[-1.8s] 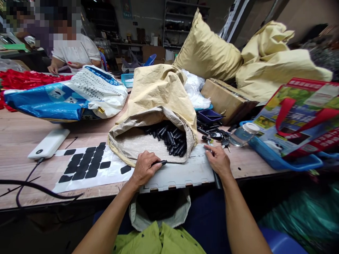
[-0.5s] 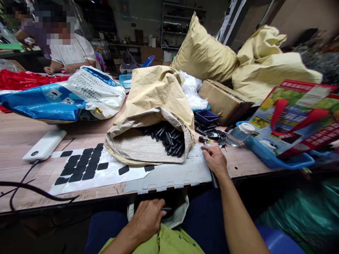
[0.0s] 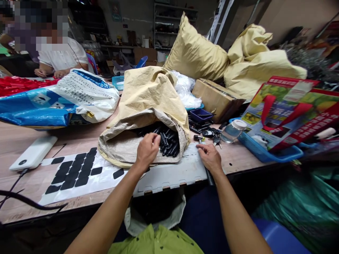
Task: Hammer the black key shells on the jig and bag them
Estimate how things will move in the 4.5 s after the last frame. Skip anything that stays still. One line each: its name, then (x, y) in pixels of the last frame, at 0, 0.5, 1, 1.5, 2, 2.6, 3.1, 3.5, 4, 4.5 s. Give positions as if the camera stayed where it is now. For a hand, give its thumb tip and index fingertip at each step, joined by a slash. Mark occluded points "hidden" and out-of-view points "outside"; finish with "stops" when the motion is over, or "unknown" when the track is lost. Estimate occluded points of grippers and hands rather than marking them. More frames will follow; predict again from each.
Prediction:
left hand: (160, 138)/(160, 142) (156, 138)/(156, 139) (158, 169)/(158, 166) (159, 168)/(158, 167) (155, 165)/(158, 168) (157, 168)/(159, 170) (156, 168)/(159, 168) (155, 168)/(157, 168) (154, 167)/(155, 169) (153, 168)/(157, 166)
right hand: (200, 148)/(196, 146) (200, 148)/(197, 146) (200, 148)/(197, 146) (197, 148)/(201, 140) (163, 167)/(160, 163) (160, 167)/(159, 166) (159, 172)/(159, 171) (157, 170)/(157, 172) stops

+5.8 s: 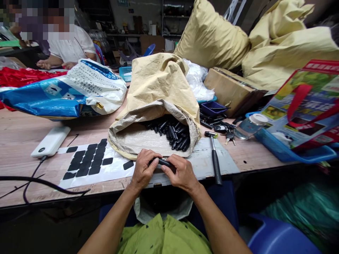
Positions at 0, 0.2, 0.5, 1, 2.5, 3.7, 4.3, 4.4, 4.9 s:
black key shell: (162, 162) (162, 166) hidden hidden hidden (157, 159) (157, 160) (157, 159) (154, 159)
left hand: (158, 158)/(163, 159) (158, 158)/(162, 155) (161, 151)/(164, 158) (157, 151)/(162, 160) (159, 151)/(159, 163) (154, 158)/(155, 159) (153, 159)/(154, 156) (154, 159)/(156, 156) (157, 159)/(158, 159)
right hand: (163, 166)/(167, 167) (161, 169)/(164, 168) (160, 170)/(158, 166) (158, 172)/(156, 168) (163, 168)/(163, 170) (160, 164)/(160, 160) (159, 163)/(160, 164) (159, 163)/(160, 162) (160, 160)/(160, 163)

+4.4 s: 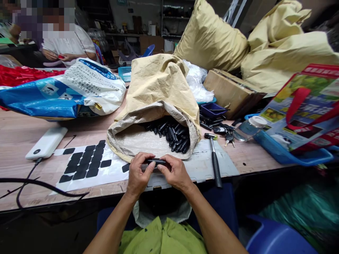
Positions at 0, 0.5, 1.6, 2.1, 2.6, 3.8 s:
left hand: (154, 161)/(155, 158) (157, 162)/(158, 161) (155, 160)/(157, 162) (157, 161)/(159, 165) (166, 204)/(170, 202) (170, 147)/(167, 146)

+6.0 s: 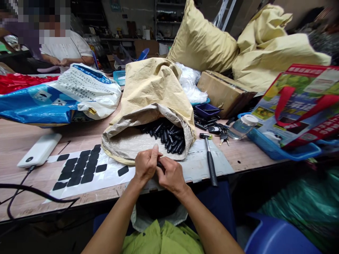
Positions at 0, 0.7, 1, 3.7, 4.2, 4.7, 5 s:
small hammer with black handle: (210, 158) (210, 157) (219, 152) (221, 164) stops
black key shell: (159, 164) (155, 155) stops
left hand: (158, 147)/(163, 157) (157, 157)/(158, 152) (152, 155)/(152, 152) (151, 154)/(152, 156) (150, 152)/(151, 157) stops
right hand: (158, 166)/(157, 165) (204, 155)/(210, 150) (214, 152)/(213, 147) unknown

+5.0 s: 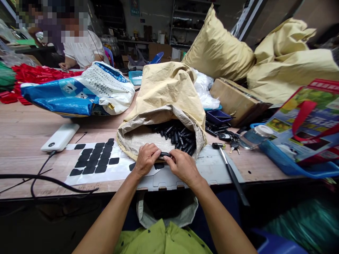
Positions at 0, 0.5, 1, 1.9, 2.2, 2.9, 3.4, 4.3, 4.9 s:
black key shell: (164, 155) (163, 156) (164, 156) (164, 152) (164, 152) (164, 153) (176, 209) hidden hidden
left hand: (160, 150)/(160, 157) (163, 154)/(163, 157) (162, 153)/(162, 156) (162, 153)/(164, 151) (160, 153)/(163, 152) (160, 151)/(164, 151) (173, 196)/(176, 201) (171, 130)/(171, 128) (165, 144)/(161, 143)

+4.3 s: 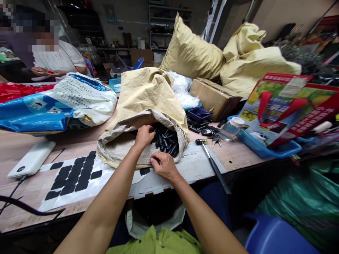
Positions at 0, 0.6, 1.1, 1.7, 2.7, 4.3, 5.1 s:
small hammer with black handle: (214, 165) (214, 165) (214, 165) (214, 165) (214, 165) (186, 163) (168, 164)
black key shell: hidden (143, 147) (145, 154) (145, 158) (150, 156) stops
left hand: (154, 133)/(154, 131) (147, 148)/(144, 147) (148, 157)/(144, 151) (151, 162)/(148, 155) (150, 157)/(152, 158) (151, 157)/(151, 155) (149, 158)/(149, 156)
right hand: (152, 159)/(151, 162) (152, 159)/(150, 160) (151, 158)/(151, 155) (151, 157)/(152, 160) (156, 152)/(158, 162) (183, 161)/(181, 155) (166, 163)/(158, 153)

